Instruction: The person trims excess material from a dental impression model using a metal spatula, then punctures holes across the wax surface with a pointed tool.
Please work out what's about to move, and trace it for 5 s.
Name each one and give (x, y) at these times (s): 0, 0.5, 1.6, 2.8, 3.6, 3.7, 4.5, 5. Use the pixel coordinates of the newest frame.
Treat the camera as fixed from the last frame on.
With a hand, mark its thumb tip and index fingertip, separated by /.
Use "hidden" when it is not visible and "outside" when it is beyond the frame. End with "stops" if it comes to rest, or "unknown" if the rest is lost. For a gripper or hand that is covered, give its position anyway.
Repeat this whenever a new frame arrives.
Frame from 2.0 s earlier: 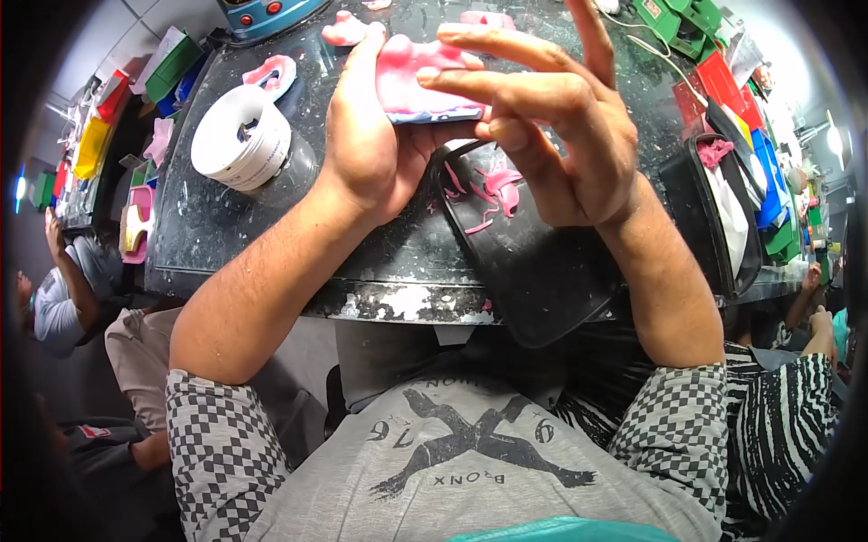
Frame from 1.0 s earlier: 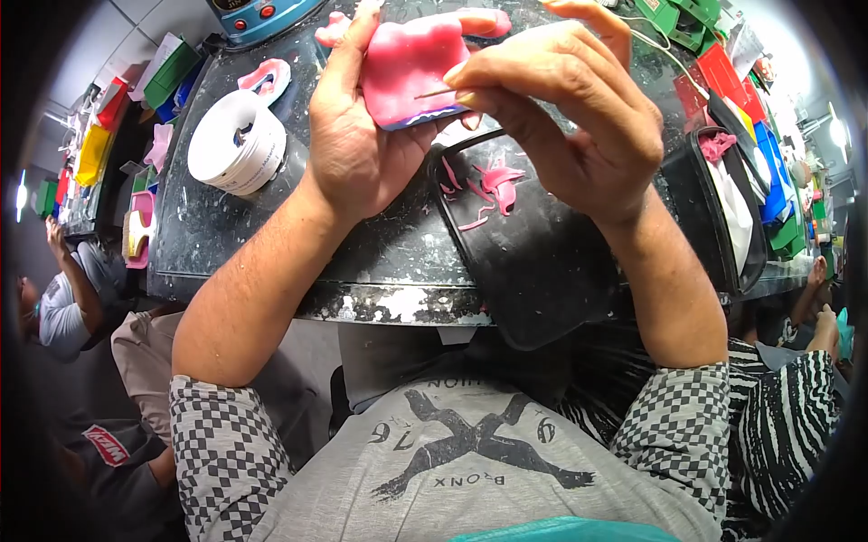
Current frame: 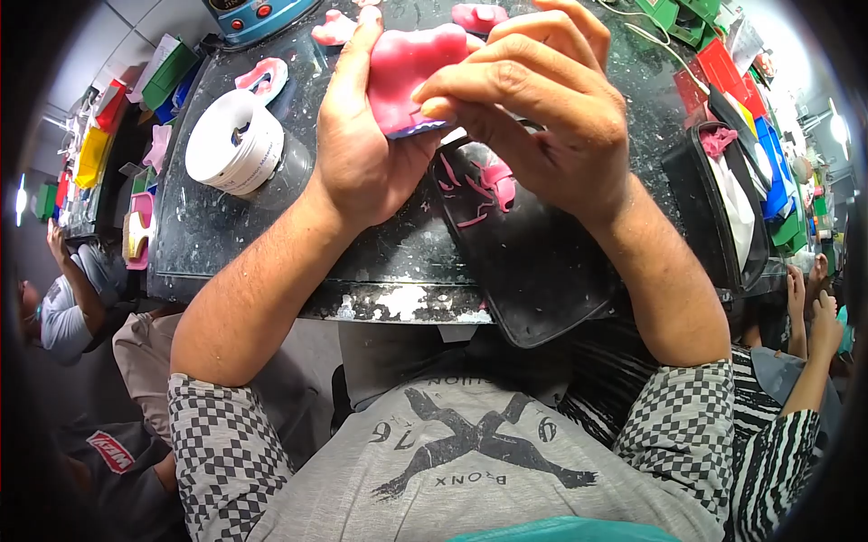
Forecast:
pink wax-covered dental model: (420, 79) (430, 82) (429, 86) (432, 89) stops
left hand: (343, 25)/(444, 25) (357, 20)/(454, 25) (363, 22)/(453, 35) (362, 28)/(439, 31) (360, 30)/(447, 32) (374, 28)/(458, 34) (366, 36)/(455, 42) (367, 33)/(462, 43)

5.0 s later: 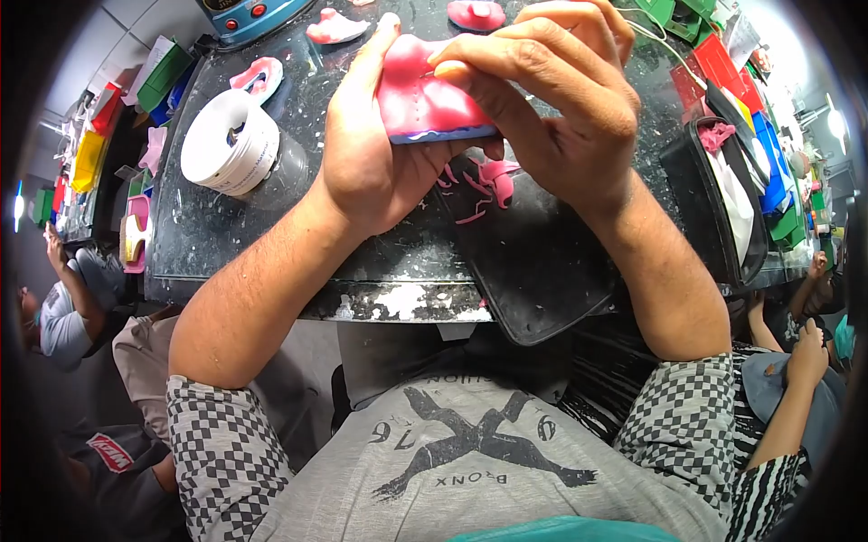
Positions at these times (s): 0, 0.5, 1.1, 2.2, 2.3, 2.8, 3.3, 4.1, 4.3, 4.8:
thin pointed metal tool: hidden (424, 80) (434, 71) (426, 80) (424, 82) (428, 80) (421, 89) (427, 98) (422, 98) (431, 99)
left hand: (361, 31)/(457, 40) (367, 36)/(457, 40) (363, 31)/(449, 38) (358, 24)/(457, 32) (351, 26)/(445, 27) (352, 20)/(446, 25) (361, 17)/(458, 27) (352, 25)/(450, 26) (360, 14)/(464, 31) (360, 20)/(452, 32)

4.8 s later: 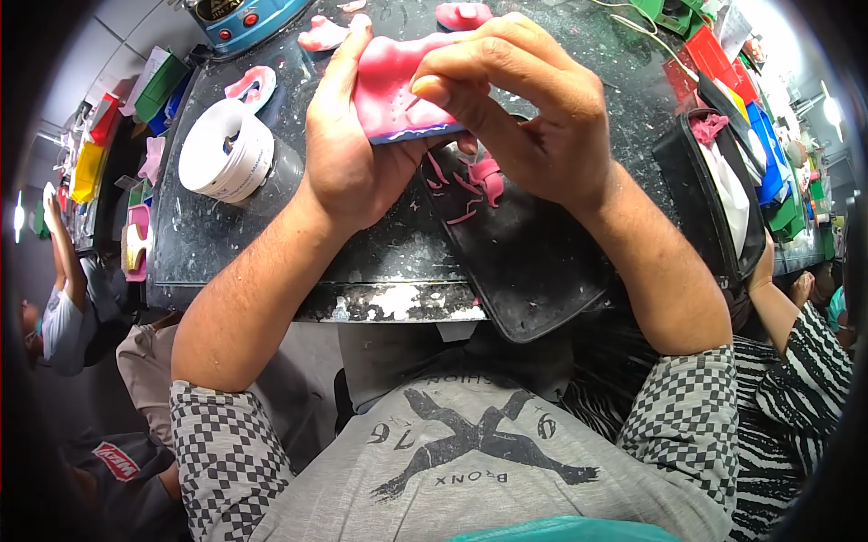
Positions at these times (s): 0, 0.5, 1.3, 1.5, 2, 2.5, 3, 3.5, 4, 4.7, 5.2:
left hand: (344, 29)/(434, 36) (343, 25)/(442, 27) (331, 28)/(432, 22) (332, 29)/(432, 24) (333, 28)/(426, 28) (327, 28)/(411, 22) (330, 27)/(416, 31) (338, 30)/(424, 28) (335, 29)/(422, 32) (343, 27)/(437, 33) (334, 34)/(421, 37)
right hand: (433, 95)/(420, 75) (422, 103)/(418, 77) (422, 105)/(415, 83) (422, 104)/(411, 82) (429, 95)/(428, 74) (422, 106)/(416, 88) (425, 98)/(417, 68) (419, 107)/(411, 71) (426, 93)/(418, 62) (425, 93)/(419, 57) (423, 104)/(415, 67)

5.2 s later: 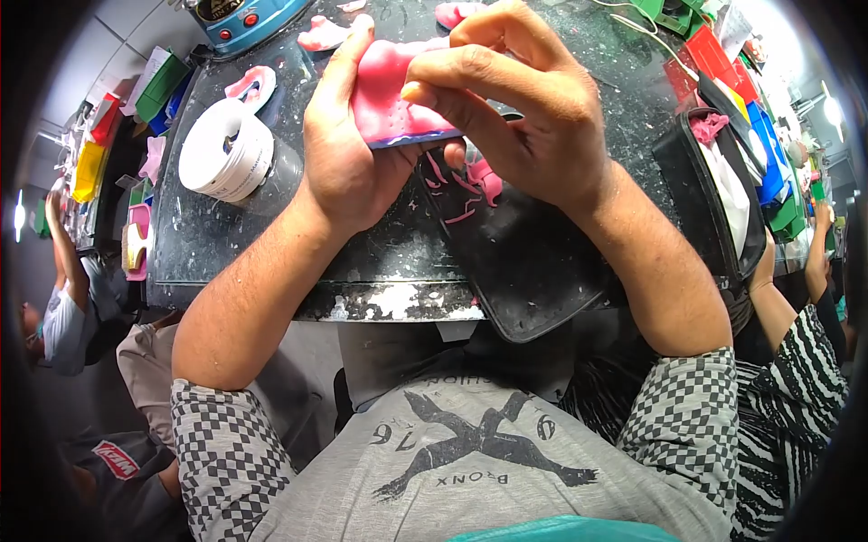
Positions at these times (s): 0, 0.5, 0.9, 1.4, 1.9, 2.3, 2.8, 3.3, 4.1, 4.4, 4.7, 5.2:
pink wax-covered dental model: (406, 92) (408, 91) (406, 93) (411, 93) (413, 92) (412, 91) (410, 91) (407, 89) (406, 88) (404, 87) (403, 88) (395, 72)
thin pointed metal tool: (408, 104) (417, 89) (412, 96) (420, 84) (425, 81) (425, 83) (420, 94) (417, 95) (416, 98) (418, 98) (415, 108) (412, 105)
left hand: (332, 35)/(418, 37) (342, 28)/(433, 38) (343, 30)/(438, 34) (342, 32)/(433, 48) (344, 31)/(434, 47) (342, 31)/(435, 47) (345, 30)/(436, 51) (340, 32)/(427, 47) (345, 28)/(434, 46) (337, 27)/(434, 40) (343, 27)/(438, 46) (320, 28)/(376, 37)
right hand: (418, 104)/(410, 67) (426, 88)/(414, 53) (420, 87)/(410, 55) (432, 78)/(416, 46) (433, 76)/(420, 50) (433, 78)/(414, 53) (433, 86)/(407, 54) (431, 88)/(418, 65) (427, 93)/(415, 74) (434, 90)/(416, 68) (430, 102)/(418, 76) (425, 91)/(418, 66)

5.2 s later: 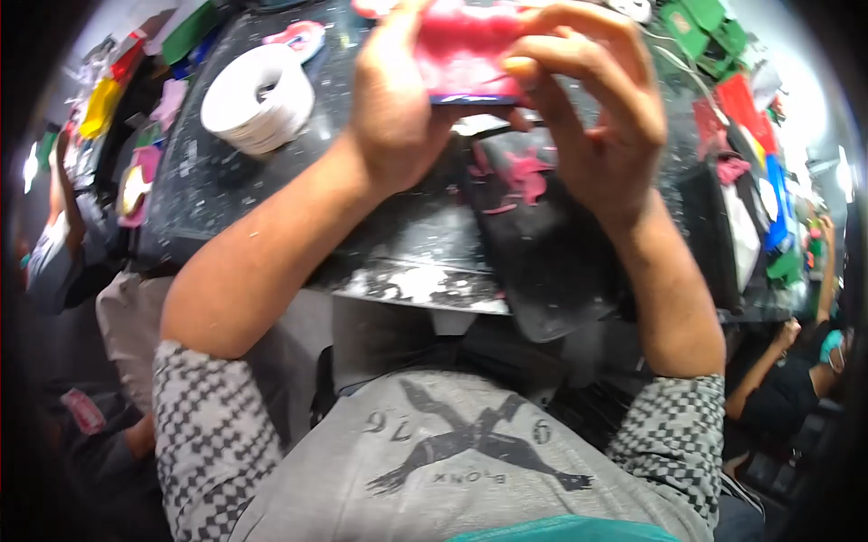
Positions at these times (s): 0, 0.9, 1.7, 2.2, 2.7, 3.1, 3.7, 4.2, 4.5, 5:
thin pointed metal tool: (493, 89) (484, 83) (508, 60) (507, 59) (494, 71) (502, 68) (507, 66) (489, 84) (502, 81) (517, 74)
left hand: outside/(460, 15) outside/(504, 19) (416, 0)/(446, 33) outside/(460, 24) (408, 0)/(443, 31) outside/(471, 29) outside/(477, 30) outside/(451, 26) outside/(467, 21) outside/(489, 23)
right hand: (501, 80)/(503, 54) (488, 85)/(487, 53) (516, 50)/(525, 28) (514, 58)/(509, 27) (509, 67)/(507, 39) (512, 58)/(513, 35) (521, 56)/(522, 33) (503, 79)/(495, 56) (509, 63)/(508, 43) (523, 60)/(524, 38)

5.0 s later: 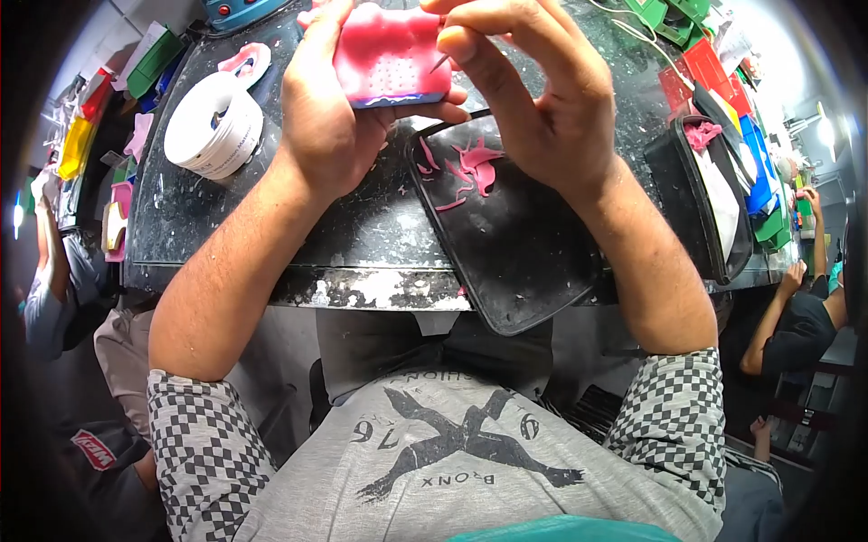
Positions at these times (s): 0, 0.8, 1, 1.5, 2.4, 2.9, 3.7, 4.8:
thin pointed metal tool: (439, 64) (434, 69) (430, 69) (436, 63) (436, 58) (439, 54) (443, 48) (452, 44)
left hand: outside/(413, 18) outside/(397, 16) (329, 3)/(409, 18) outside/(411, 5) (342, 0)/(421, 20) (331, 5)/(384, 27) (340, 4)/(430, 23) (339, 1)/(427, 22)
right hand: (444, 49)/(439, 26) (435, 63)/(428, 42) (435, 58)/(425, 33) (438, 50)/(432, 28) (439, 51)/(430, 24) (441, 48)/(431, 22) (449, 36)/(448, 17) (455, 33)/(455, 10)

